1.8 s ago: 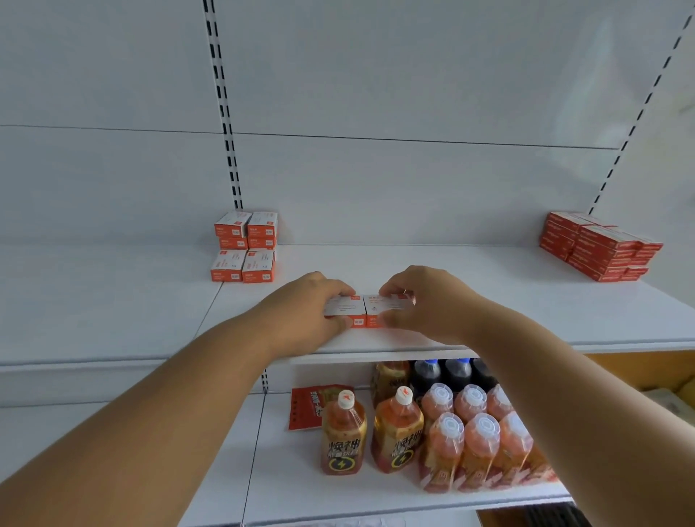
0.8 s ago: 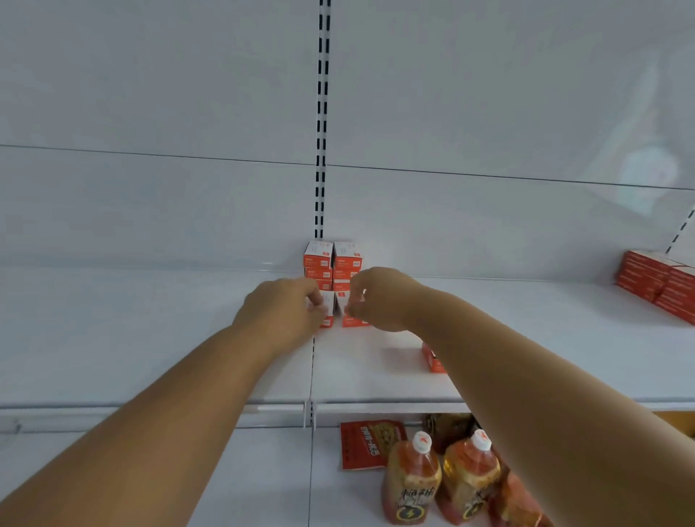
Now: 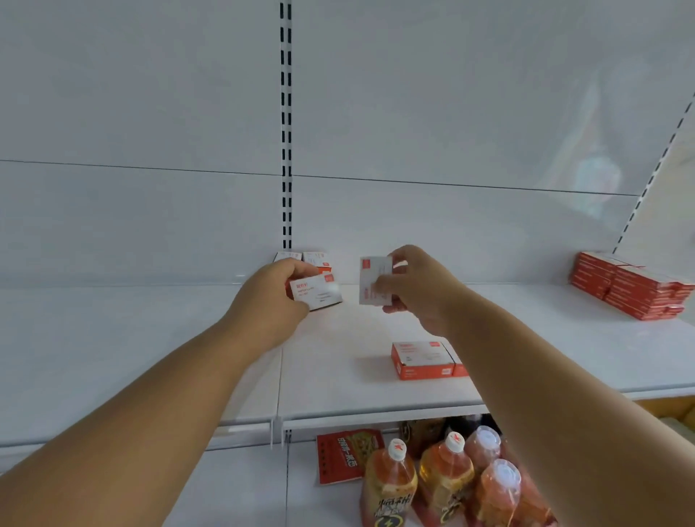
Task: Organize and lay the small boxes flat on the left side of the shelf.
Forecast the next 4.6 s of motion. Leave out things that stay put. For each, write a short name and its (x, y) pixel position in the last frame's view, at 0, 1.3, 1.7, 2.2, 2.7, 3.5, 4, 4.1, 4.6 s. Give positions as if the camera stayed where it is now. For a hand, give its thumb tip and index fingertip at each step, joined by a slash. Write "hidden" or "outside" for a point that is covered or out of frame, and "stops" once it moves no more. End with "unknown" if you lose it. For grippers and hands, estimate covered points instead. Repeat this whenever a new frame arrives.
white and orange paper clip box: (316, 291) (408, 332) (409, 331) (406, 336) stops
white and orange paper clip box: (376, 280) (451, 330) (450, 329) hidden hidden (451, 332) stops
white and orange paper clip box: (288, 258) (288, 258) (288, 258) (288, 258) (286, 270) (352, 268) (390, 304) (395, 311) (400, 315)
white and orange paper clip box: (317, 261) (317, 261) (317, 261) (317, 261) (315, 270) (412, 266) (433, 310) (430, 314) (429, 314)
left hand: (300, 306)/(317, 275) (430, 339)/(422, 319) (430, 333)/(425, 312) (315, 281)/(323, 276) (287, 265)/(282, 263) (353, 269)/(358, 258) (395, 297)/(389, 295) (402, 303)/(390, 306) (410, 304)/(399, 307)
right hand: (377, 288)/(380, 267) (454, 346)/(450, 334) (446, 336)/(441, 328) (345, 276)/(341, 271) (322, 267)/(323, 273) (426, 269)/(418, 256) (449, 299)/(434, 298) (446, 300)/(430, 300) (436, 304)/(434, 310)

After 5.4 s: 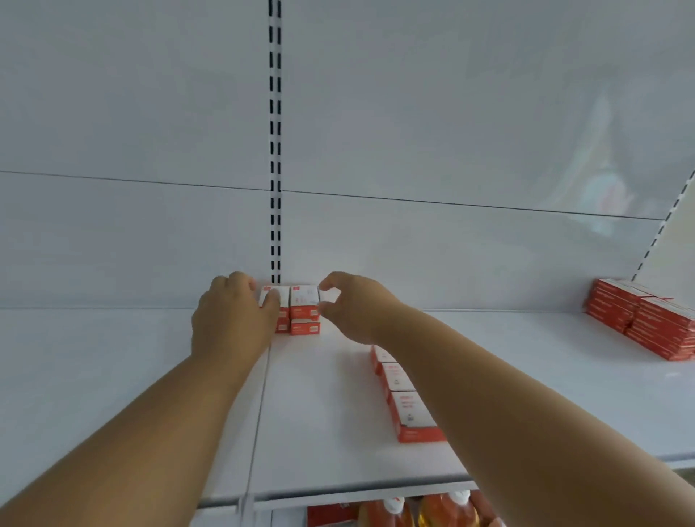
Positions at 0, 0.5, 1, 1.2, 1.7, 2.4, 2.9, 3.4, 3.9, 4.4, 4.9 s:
white and orange paper clip box: (276, 300) (278, 287) (306, 284) (333, 299) (382, 323) (389, 333) (383, 335) stops
white and orange paper clip box: (304, 301) (304, 303) (379, 276) (405, 289) (432, 322) (424, 333) hidden hidden hidden (429, 334) (429, 334)
white and orange paper clip box: (281, 326) (281, 326) (281, 326) (281, 326) (281, 326) (281, 326) (281, 326) (286, 287) (316, 279) (374, 286) (381, 311)
white and orange paper clip box: (304, 327) (304, 327) (304, 327) (304, 327) (304, 327) (304, 327) (304, 327) (309, 307) (365, 268) (432, 287) (413, 315)
left hand: (271, 288)/(252, 288) (267, 295)/(265, 280) (288, 282)/(288, 269) (314, 302)/(320, 287) (368, 311)/(370, 302) (375, 322)/(374, 319) (276, 295)/(253, 297) (287, 294)/(288, 266) (315, 289)/(313, 256) (359, 288)/(361, 269) (366, 308)/(374, 304)
right hand: (318, 299)/(319, 285) (303, 304)/(300, 298) (377, 296)/(377, 251) (409, 292)/(418, 280) (439, 316)/(439, 314) (433, 322)/(425, 322) (327, 308)/(325, 292) (307, 334)/(320, 287) (358, 298)/(365, 254) (441, 286)/(437, 281) (427, 306)/(418, 308)

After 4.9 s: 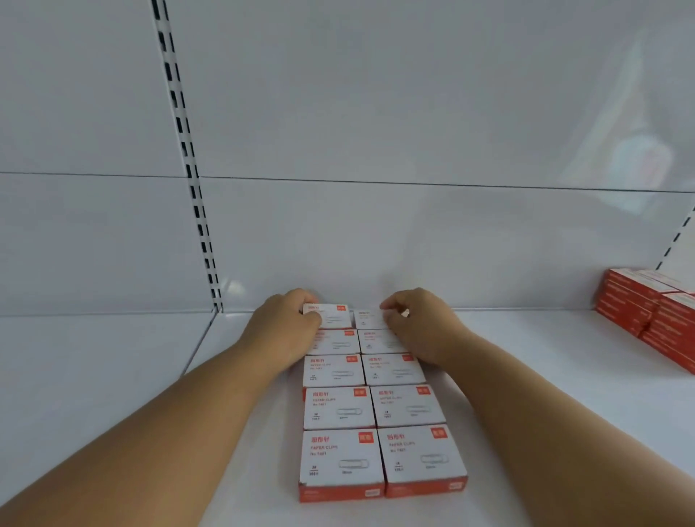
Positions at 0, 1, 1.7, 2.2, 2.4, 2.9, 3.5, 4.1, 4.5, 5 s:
white and orange paper clip box: (341, 463) (341, 463) (341, 463) (339, 468) (335, 469) (338, 470) (344, 472) (333, 477) stops
white and orange paper clip box: (422, 459) (422, 459) (422, 459) (416, 465) (414, 468) (417, 467) (413, 465) (417, 472) stops
left hand: (313, 311)/(325, 306) (322, 316)/(325, 314) (313, 396)/(293, 413) (355, 488)/(333, 391) (355, 492)/(331, 393) (359, 486)/(330, 389) (366, 488)/(350, 394) (295, 360)/(274, 396) (315, 362)/(302, 382) (306, 329)/(286, 356)
right hand: (388, 308)/(381, 309) (377, 313)/(380, 311) (422, 393)/(453, 428) (391, 492)/(407, 410) (386, 493)/(406, 412) (402, 503)/(404, 429) (404, 486)/(398, 411) (427, 358)/(457, 399) (409, 360)/(437, 397) (402, 335)/(421, 358)

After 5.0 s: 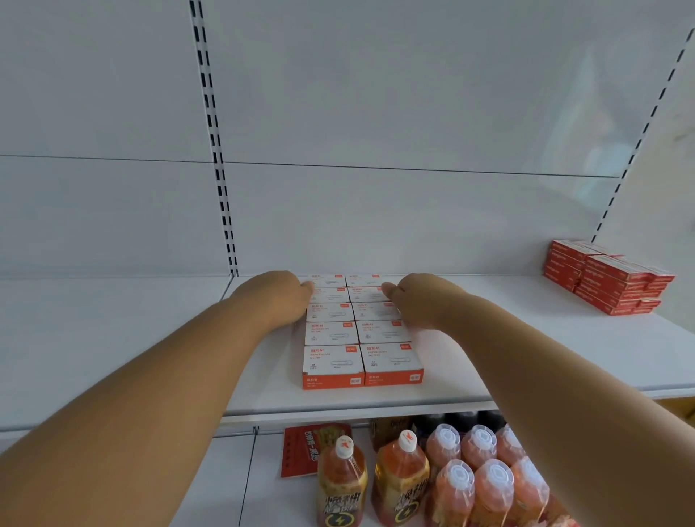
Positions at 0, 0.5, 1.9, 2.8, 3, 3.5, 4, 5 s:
left hand: (309, 279)/(293, 303) (316, 285)/(302, 306) (334, 275)/(341, 267) (339, 293)/(353, 278) (350, 385)/(354, 308) (351, 375)/(356, 312) (354, 377)/(357, 313) (315, 322)/(299, 349)
right hand: (384, 284)/(399, 305) (387, 282)/(395, 302) (358, 277)/(354, 272) (371, 285)/(361, 279) (373, 360)/(363, 300) (366, 372)/(364, 313) (371, 370)/(367, 315) (407, 328)/(404, 329)

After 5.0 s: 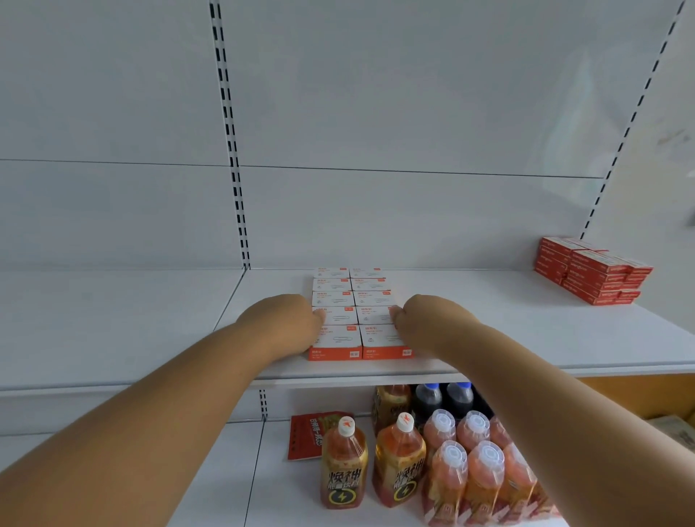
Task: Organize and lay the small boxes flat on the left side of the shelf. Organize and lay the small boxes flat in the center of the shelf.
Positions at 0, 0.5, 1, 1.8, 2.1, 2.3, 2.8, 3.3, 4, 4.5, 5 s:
white and orange paper clip box: (331, 285) (331, 285) (333, 285) (333, 286) (335, 289) (335, 289) hidden hidden (317, 285) stops
small red and white staple box: (599, 260) (599, 260) (599, 260) (599, 260) (599, 260) (599, 260) (599, 260) (599, 260) (599, 260) (584, 238) (539, 288)
small red and white staple box: (632, 264) (632, 264) (632, 264) (632, 264) (632, 264) (632, 264) (632, 264) (631, 261) (628, 257) (653, 244) (599, 284)
left hand: (320, 306)/(305, 331) (321, 290)/(307, 312) (316, 273)/(305, 287) (309, 264)/(300, 283) (318, 265)/(308, 285) (318, 265)/(310, 285) (390, 245)/(377, 250) (548, 264)/(533, 268) (600, 261)/(592, 280) (585, 251)/(586, 240) (552, 303)/(547, 275)
right hand: (402, 312)/(400, 314) (395, 293)/(395, 299) (386, 277)/(399, 295) (387, 272)/(392, 263) (378, 267)/(390, 284) (383, 270)/(386, 279) (437, 230)/(454, 238) (583, 250)/(578, 242) (642, 263)/(627, 246) (645, 246)/(640, 236) (593, 286)/(594, 261)

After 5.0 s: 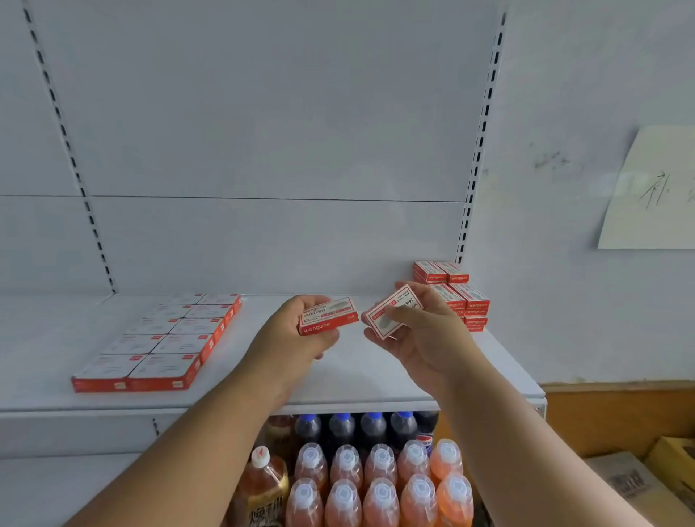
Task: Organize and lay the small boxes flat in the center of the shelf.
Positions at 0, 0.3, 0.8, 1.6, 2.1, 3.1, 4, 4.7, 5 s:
small red and white staple box: (328, 316) (300, 340) (322, 361) (311, 357) (313, 359) (300, 361) (307, 371) stops
small red and white staple box: (393, 312) (366, 334) (374, 355) (366, 354) (350, 340) (335, 346) (355, 371) stops
left hand: (338, 333)/(333, 303) (313, 356)/(309, 320) (332, 369)/(326, 342) (318, 368)/(313, 333) (321, 341)/(325, 335) (310, 341)/(316, 342) (305, 376)/(318, 346) stops
right hand: (382, 314)/(389, 289) (362, 335)/(379, 317) (377, 350)/(384, 339) (372, 345)/(367, 338) (357, 337)/(351, 325) (320, 363)/(327, 327) (357, 376)/(349, 350) stops

